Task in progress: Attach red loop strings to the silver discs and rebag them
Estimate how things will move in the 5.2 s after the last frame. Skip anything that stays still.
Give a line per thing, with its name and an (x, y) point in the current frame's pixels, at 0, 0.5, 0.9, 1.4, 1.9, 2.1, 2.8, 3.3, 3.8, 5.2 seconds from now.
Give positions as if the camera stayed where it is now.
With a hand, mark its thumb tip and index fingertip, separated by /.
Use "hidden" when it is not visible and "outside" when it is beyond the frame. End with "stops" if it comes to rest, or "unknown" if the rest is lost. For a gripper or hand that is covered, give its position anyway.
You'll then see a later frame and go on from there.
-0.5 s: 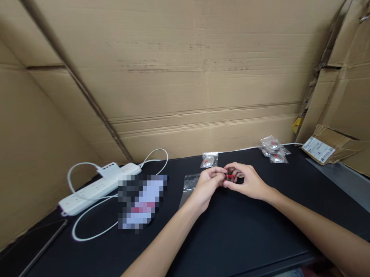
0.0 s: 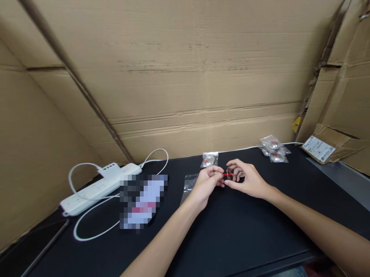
silver metal disc: (230, 175) (228, 174) (229, 174) (229, 175) (223, 179) (222, 178) (222, 179) (221, 182) stops
silver metal disc: hidden hidden hidden hidden (239, 172) (239, 172) (238, 173) (233, 174) (226, 171) (230, 171)
red loop string: hidden hidden hidden hidden (250, 168) (248, 168) (238, 171) (233, 167) (231, 166) (236, 169)
right hand: (227, 183)/(226, 167) (228, 184)/(227, 169) (228, 183)/(228, 170) (228, 185)/(224, 172) (249, 162)/(248, 164) (248, 167)/(249, 167) (241, 170)/(240, 172) (235, 167)/(234, 168) (232, 168)/(230, 166) (233, 171)/(229, 172)

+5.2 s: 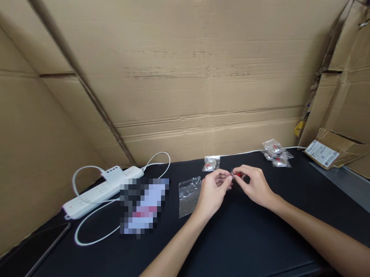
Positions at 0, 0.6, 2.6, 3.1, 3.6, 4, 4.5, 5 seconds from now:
silver metal disc: (233, 175) (235, 176) (231, 176) (231, 176) (228, 175) (238, 180) (232, 180) (239, 171)
red loop string: (238, 174) (232, 177) (232, 177) (233, 176) (227, 175) (234, 179) (237, 175) (240, 171)
left hand: (233, 176)/(232, 177) (233, 179)/(234, 179) (227, 174)/(227, 177) (227, 174)/(227, 176) (231, 176)/(226, 175) (233, 178)/(231, 179) (228, 176)/(229, 178) (225, 181)/(228, 182)

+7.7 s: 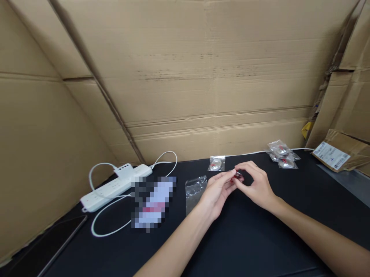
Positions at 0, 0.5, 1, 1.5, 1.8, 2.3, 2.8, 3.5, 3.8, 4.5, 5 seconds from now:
silver metal disc: (238, 176) (237, 174) (234, 173) (238, 169) (233, 175) (236, 173) (241, 165) (239, 171) (237, 174) (234, 180) (232, 187)
silver metal disc: (239, 175) (237, 172) (234, 173) (238, 168) (233, 174) (236, 173) (241, 164) (239, 170) (237, 173) (234, 179) (232, 186)
clear plastic zip bag: (195, 192) (195, 192) (195, 192) (201, 199) (199, 193) (231, 190) (230, 189) (229, 191) (231, 191) (233, 193) (233, 188)
left hand: (236, 171)/(237, 173) (232, 169)/(235, 172) (230, 168)/(235, 173) (209, 165)/(206, 166) (196, 187)/(201, 185) (231, 172)/(234, 169) (234, 175)/(236, 168) (235, 176)/(240, 171) (236, 176)/(242, 172) (241, 178)/(240, 171) (236, 171)/(236, 168)
right hand: (239, 177)/(234, 171) (241, 178)/(238, 175) (240, 178)/(239, 178) (242, 174)/(245, 178) (238, 179)/(243, 182) (240, 177)/(243, 180) (244, 169)/(245, 172) (244, 177)/(248, 180) (242, 179)/(246, 182) (239, 180)/(238, 180) (237, 181)/(235, 178)

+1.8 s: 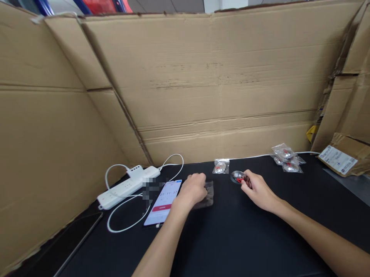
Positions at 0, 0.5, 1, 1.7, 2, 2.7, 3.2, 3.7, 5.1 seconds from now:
silver metal disc: (237, 178) (240, 176) (244, 168) (243, 174) (241, 177) (238, 183) (236, 189) (239, 184) (243, 183)
silver metal disc: (237, 177) (240, 175) (244, 167) (243, 173) (241, 176) (238, 182) (236, 188) (239, 183) (243, 182)
clear plastic zip bag: (204, 195) (235, 192) (234, 191) (233, 193) (235, 193) (236, 195) (237, 190) (240, 179) (243, 181)
left hand: (202, 189)/(206, 187) (235, 175)/(237, 172) (238, 178)/(240, 171) (239, 178)/(244, 174) (240, 179)/(246, 175) (245, 181)/(244, 174) (239, 174)/(240, 171) (247, 184)/(247, 179) (233, 168)/(236, 172)
right hand: (242, 182)/(246, 185) (244, 180)/(246, 183) (248, 172)/(249, 175) (248, 180)/(252, 183) (245, 181)/(250, 185) (243, 183)/(242, 183) (241, 184)/(238, 181) (244, 176)/(242, 176) (251, 168)/(248, 168)

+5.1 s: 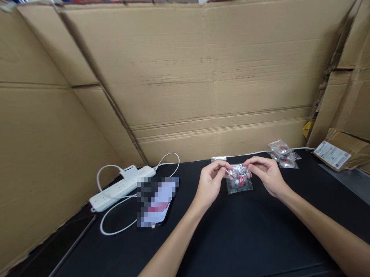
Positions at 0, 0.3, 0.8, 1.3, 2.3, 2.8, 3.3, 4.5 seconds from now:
silver metal disc: (239, 181) (240, 181) (238, 182) (243, 193) (235, 183) (250, 160) (298, 154) (306, 158)
silver metal disc: (239, 180) (240, 180) (238, 181) (243, 192) (235, 183) (250, 159) (298, 154) (306, 158)
clear plastic zip bag: (239, 178) (240, 178) (240, 181) (243, 190) (235, 182) (250, 158) (298, 153) (306, 157)
clear plastic zip bag: (219, 159) (219, 159) (219, 159) (219, 159) (219, 159) (219, 159) (215, 164) (237, 176)
silver metal disc: (217, 164) (217, 164) (217, 164) (217, 164) (217, 164) (217, 164) (216, 165) (235, 175)
left hand: (229, 166)/(232, 169) (234, 169)/(232, 164) (238, 173)/(239, 175) (240, 179)/(241, 189) (233, 174)/(235, 176) (231, 172)/(231, 171) (229, 178)/(229, 176) (236, 176)/(232, 177)
right hand: (248, 165)/(245, 165) (246, 167)/(245, 165) (241, 173)/(240, 165) (241, 181)/(240, 181) (241, 182)/(237, 172) (254, 162)/(255, 163) (300, 150)/(305, 156) (244, 168)/(245, 170)

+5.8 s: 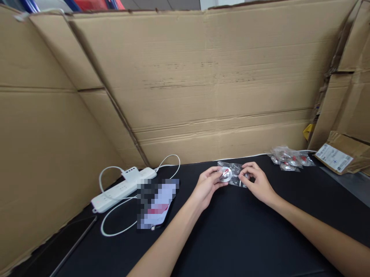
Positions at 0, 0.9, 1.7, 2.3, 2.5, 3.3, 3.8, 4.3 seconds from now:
clear plastic zip bag: (232, 173) (233, 172) (208, 168) (206, 172) stops
silver metal disc: (225, 175) (234, 175) (244, 172) (241, 174) (237, 179) (239, 182) (247, 181) (246, 182)
silver metal disc: (225, 175) (234, 176) (243, 173) (241, 175) (237, 180) (233, 183) (222, 178) (227, 183)
left hand: (224, 171)/(224, 169) (233, 175)/(231, 171) (208, 170)/(206, 173) (209, 168)/(203, 164) (235, 178)/(232, 167) (241, 189)/(240, 178) (227, 176)/(229, 179) (227, 183)/(229, 177)
right hand: (240, 175)/(240, 177) (238, 177)/(236, 176) (247, 170)/(248, 172) (243, 171)/(244, 175) (238, 176)/(239, 179) (238, 176)/(242, 181) (250, 176)/(252, 180) (247, 182)/(245, 184)

